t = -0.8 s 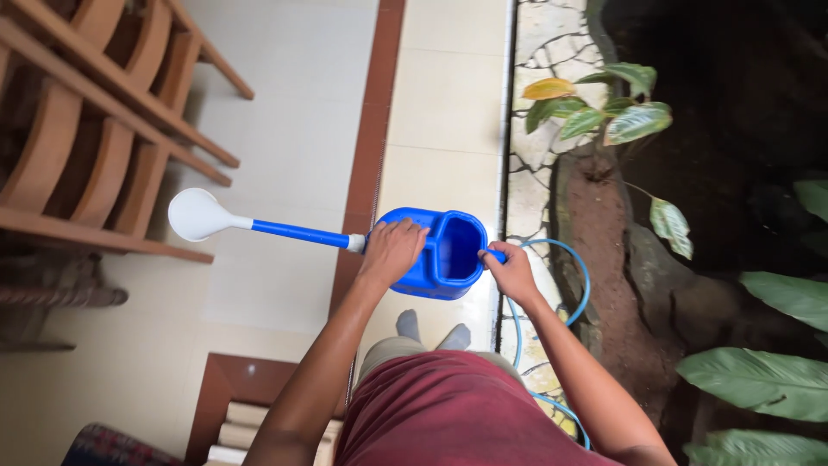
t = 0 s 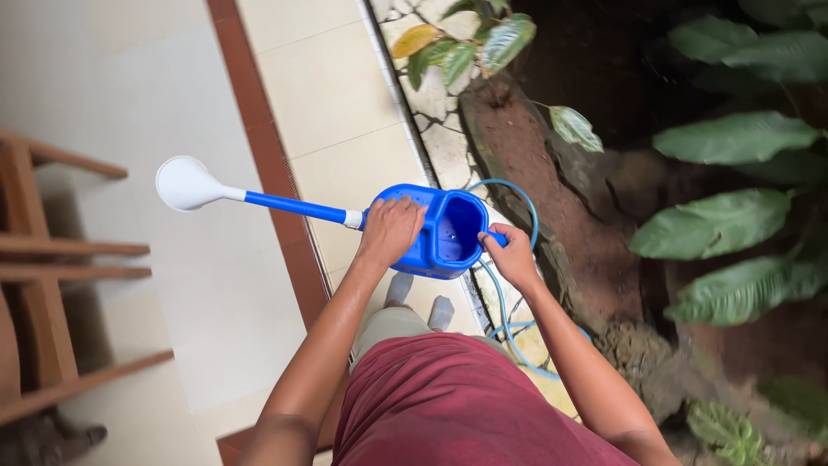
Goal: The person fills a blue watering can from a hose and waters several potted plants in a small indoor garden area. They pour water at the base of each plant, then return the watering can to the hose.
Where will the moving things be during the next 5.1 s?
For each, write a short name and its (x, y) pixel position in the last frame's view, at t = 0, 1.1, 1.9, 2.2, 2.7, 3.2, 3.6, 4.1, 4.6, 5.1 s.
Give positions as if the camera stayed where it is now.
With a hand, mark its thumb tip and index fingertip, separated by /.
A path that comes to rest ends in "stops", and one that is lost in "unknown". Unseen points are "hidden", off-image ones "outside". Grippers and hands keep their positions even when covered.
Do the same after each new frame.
blue watering can: (427, 232) (488, 240) (536, 320) (544, 332) (568, 315) (575, 303) (568, 302) (546, 297) (538, 292) (532, 295)
left hand: (426, 207)/(414, 212) (504, 225)/(490, 220) (564, 321)/(547, 307) (571, 338)/(558, 321) (579, 322)/(582, 312) (583, 307)/(586, 300) (572, 306)/(575, 301) (553, 297)/(555, 297) (541, 292)/(544, 295) (535, 297)/(538, 298)
right hand: (479, 235)/(484, 245) (524, 282)/(520, 292) (559, 374)/(554, 384) (566, 387)/(561, 396) (585, 370)/(591, 379) (585, 347)/(594, 353) (578, 340)/(584, 345) (553, 326)/(560, 329) (545, 318)/(552, 319) (541, 320)/(547, 320)

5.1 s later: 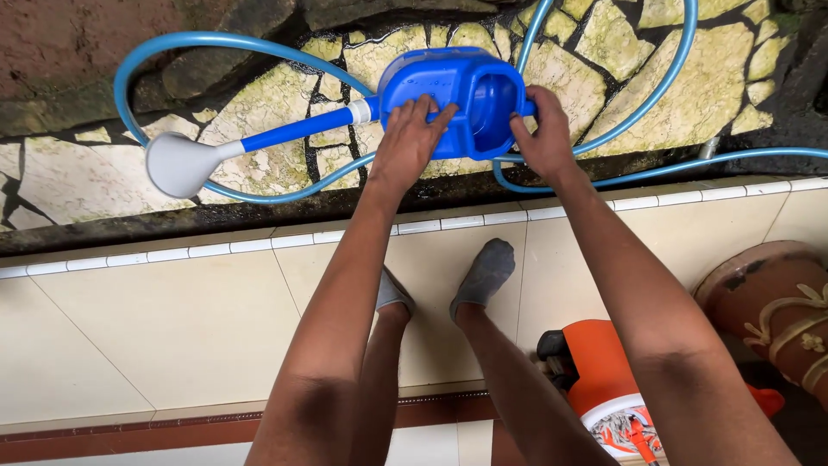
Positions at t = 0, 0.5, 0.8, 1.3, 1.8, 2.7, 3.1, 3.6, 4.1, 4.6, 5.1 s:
blue watering can: (442, 101) (451, 87) (451, 84) (437, 97) stops
light blue garden hose: (188, 39) (188, 39) (188, 39) (188, 39) (190, 57) (164, 52) (190, 23) (253, 36) (287, 53) (302, 64) (317, 71)
left hand: (446, 129)/(454, 111) (449, 111)/(463, 88) (454, 111)/(463, 90) (372, 77)/(365, 66) (328, 73)/(312, 80) (273, 41)/(268, 29) (356, 34)/(352, 16) (443, 74)/(440, 57) (467, 97)/(458, 80) (482, 102)/(471, 90) (478, 107)/(465, 108)
right hand: (513, 116)/(519, 94) (521, 99)/(524, 82) (519, 98)/(523, 80) (451, 77)/(448, 43) (335, 84)/(328, 66) (291, 46)/(263, 20) (366, 39)/(345, 11) (456, 82)/(443, 57) (472, 102)/(460, 80) (491, 113)/(485, 97) (497, 120)/(494, 108)

